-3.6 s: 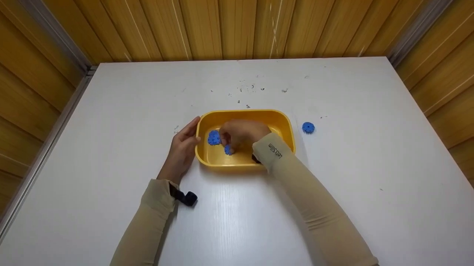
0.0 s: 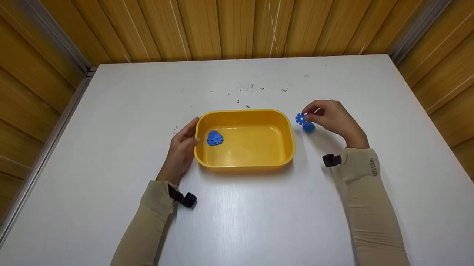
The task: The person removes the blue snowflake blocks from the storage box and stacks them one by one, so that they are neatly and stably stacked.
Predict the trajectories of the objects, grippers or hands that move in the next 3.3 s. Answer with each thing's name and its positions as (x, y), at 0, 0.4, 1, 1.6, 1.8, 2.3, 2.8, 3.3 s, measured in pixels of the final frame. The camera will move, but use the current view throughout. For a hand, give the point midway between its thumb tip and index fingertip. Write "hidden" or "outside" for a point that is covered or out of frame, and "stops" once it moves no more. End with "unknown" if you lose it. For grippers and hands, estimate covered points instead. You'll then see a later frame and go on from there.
blue snowflake block: (301, 118) (306, 123) (308, 125) stops
right hand: (308, 118) (314, 121) (318, 124) (317, 124) (318, 124) (317, 120) (309, 111) (293, 106)

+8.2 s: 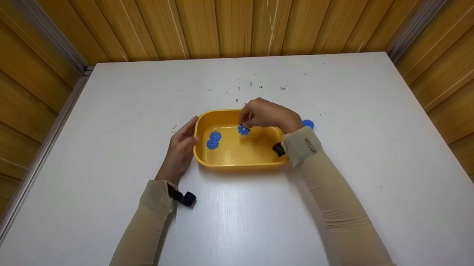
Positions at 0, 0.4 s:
blue snowflake block: (244, 129) (255, 123)
right hand: (246, 129) (257, 122)

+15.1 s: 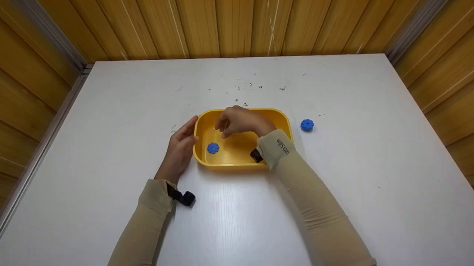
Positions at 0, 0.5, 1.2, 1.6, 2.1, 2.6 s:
blue snowflake block: (213, 148) (213, 148) (213, 149) (216, 149) (224, 146) (231, 143)
right hand: (223, 137) (217, 144) (218, 151) (223, 151) (228, 148) (234, 142)

